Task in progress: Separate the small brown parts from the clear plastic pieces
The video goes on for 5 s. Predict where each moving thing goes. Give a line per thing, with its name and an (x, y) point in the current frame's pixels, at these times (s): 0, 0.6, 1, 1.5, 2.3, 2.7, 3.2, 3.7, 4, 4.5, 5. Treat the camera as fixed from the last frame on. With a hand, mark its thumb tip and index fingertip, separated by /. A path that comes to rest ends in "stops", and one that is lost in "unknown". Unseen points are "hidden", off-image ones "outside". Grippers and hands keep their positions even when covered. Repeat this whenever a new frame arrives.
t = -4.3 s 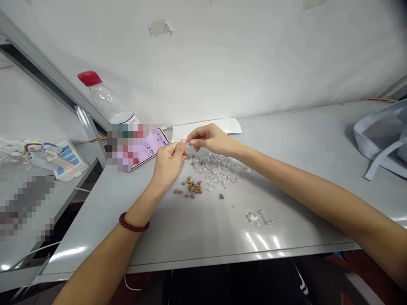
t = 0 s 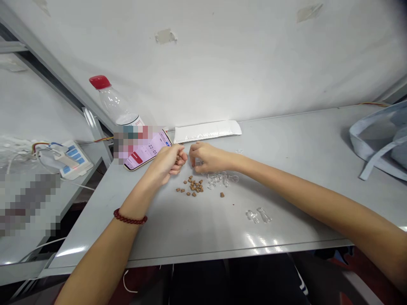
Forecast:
handful of small brown parts: (179, 158) (174, 155) (170, 152) (169, 151) (169, 152) (169, 153) (171, 155) (173, 158) (175, 160) (176, 157) (171, 153)
small clear plastic piece: hidden hidden hidden hidden hidden (188, 158) (189, 157) (189, 150) (188, 145) (188, 148) (192, 154)
left hand: (186, 150)/(184, 158) (190, 139)/(186, 155) (178, 144)/(176, 151) (175, 141)/(174, 146) (197, 142)/(192, 158) (177, 142)/(177, 146) (188, 154)/(186, 154) (190, 148)/(190, 151) (190, 141)/(187, 148) (187, 144)/(185, 150) (178, 144)/(173, 149)
right hand: (198, 167)/(195, 168) (190, 147)/(186, 149) (200, 152)/(199, 156) (199, 172)/(192, 173) (191, 145)/(194, 147) (200, 151)/(201, 153) (196, 156)/(194, 155) (191, 157)/(190, 154) (189, 144)/(189, 155) (187, 147)/(190, 156) (192, 154)/(193, 160)

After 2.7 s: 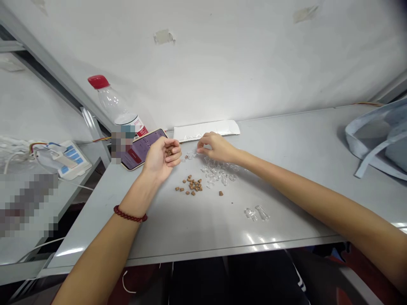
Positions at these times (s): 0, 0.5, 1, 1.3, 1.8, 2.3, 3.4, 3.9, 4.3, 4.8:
handful of small brown parts: (169, 152) (171, 154) (173, 157) (174, 158) (175, 156) (171, 152) hidden hidden hidden hidden
small clear plastic piece: (187, 157) (188, 156) (188, 149) (187, 143) (187, 146) (191, 153) hidden hidden hidden hidden
left hand: (176, 141)/(176, 145) (187, 153)/(186, 154) (189, 147)/(189, 150) (190, 140)/(186, 147) (186, 143)/(184, 149) (177, 143)/(172, 147) (200, 163)/(197, 173) (199, 162)/(198, 171) (223, 197)/(218, 194) (228, 195)/(220, 187)
right hand: (199, 150)/(200, 152) (195, 155)/(194, 154) (190, 156)/(189, 153) (188, 143)/(188, 153) (186, 146)/(189, 155) (191, 153)/(193, 159) (232, 164)/(232, 166) (229, 167)/(229, 168) (228, 170)/(225, 170) (226, 171)/(220, 170)

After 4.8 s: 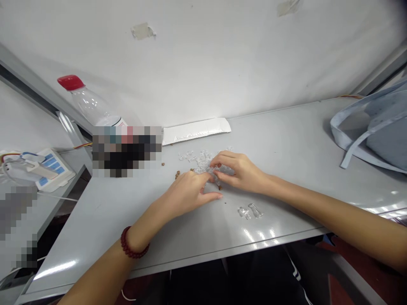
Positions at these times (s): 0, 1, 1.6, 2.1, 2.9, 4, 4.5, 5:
small brown part: (219, 188) (218, 166) (216, 167) (213, 162) hidden hidden hidden hidden
long clear plastic piece: (254, 210) (254, 210) (254, 210) (254, 210) (252, 207) (216, 174) (220, 174) hidden
left hand: (221, 195)/(213, 187) (219, 168)/(218, 170) (218, 166)/(213, 170) (212, 160)/(211, 164) (192, 170)/(191, 169) (215, 175)/(212, 175) (221, 178)/(221, 178) (184, 156)/(182, 157)
right hand: (218, 172)/(212, 171) (219, 163)/(216, 164) (223, 166)/(214, 172) (217, 163)/(208, 165) (255, 210)/(256, 211) (219, 173)/(215, 179) (221, 176)/(215, 184) (226, 197)/(235, 192)

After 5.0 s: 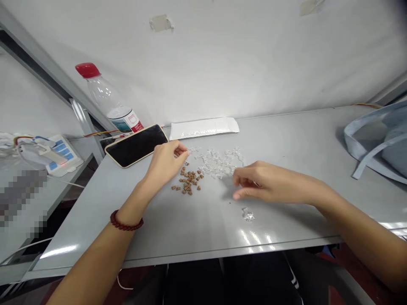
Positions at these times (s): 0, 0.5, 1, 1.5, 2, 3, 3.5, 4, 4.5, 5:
clear plastic piece: (247, 213) (245, 199) (232, 182) (223, 174) (221, 176) hidden hidden hidden hidden hidden
left hand: (190, 152)/(188, 154) (168, 157)/(166, 158) (186, 167)/(185, 171) (222, 174)/(223, 178) (226, 182)/(228, 175) (201, 179)/(195, 185) (205, 187)/(193, 191) (200, 189)/(192, 192) (207, 186)/(194, 194) (206, 181)/(196, 190)
right hand: (232, 197)/(240, 192) (245, 206)/(248, 205) (238, 187)/(227, 189) (225, 181)/(217, 180) (223, 178)/(219, 179) (230, 179)/(225, 178) (228, 177)/(221, 175) (224, 179)/(218, 179) (223, 182)/(217, 184) (222, 183)/(216, 185)

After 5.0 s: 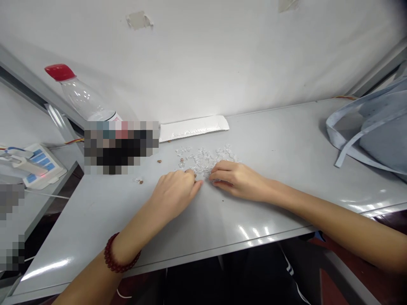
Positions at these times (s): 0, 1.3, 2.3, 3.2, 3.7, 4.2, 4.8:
left hand: (199, 181)/(189, 190) (217, 173)/(212, 184) (181, 162)/(175, 162) (194, 174)/(193, 181) (209, 176)/(207, 178) (219, 176)/(214, 180) (217, 177)/(216, 181)
right hand: (215, 182)/(209, 184) (219, 176)/(217, 175) (231, 160)/(226, 161) (214, 177)/(213, 178) (219, 176)/(213, 177) (215, 176)/(216, 179) (216, 177)/(216, 179)

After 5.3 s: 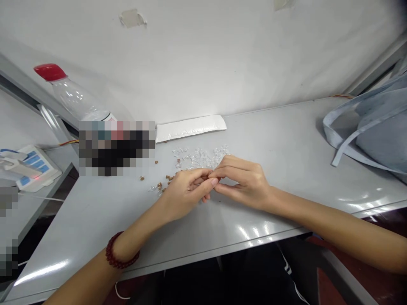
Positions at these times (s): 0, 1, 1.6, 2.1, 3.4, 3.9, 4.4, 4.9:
left hand: (216, 179)/(218, 188) (174, 166)/(169, 169) (184, 172)/(184, 176) (188, 175)/(188, 175) (204, 177)/(203, 179) (208, 167)/(207, 170) (209, 174)/(212, 173) (212, 185)/(213, 180)
right hand: (212, 180)/(211, 185) (227, 174)/(228, 171) (228, 176)/(225, 175) (227, 183)/(224, 183) (219, 180)/(211, 181) (215, 176)/(212, 182) (210, 181)/(213, 190) (207, 186)/(212, 196)

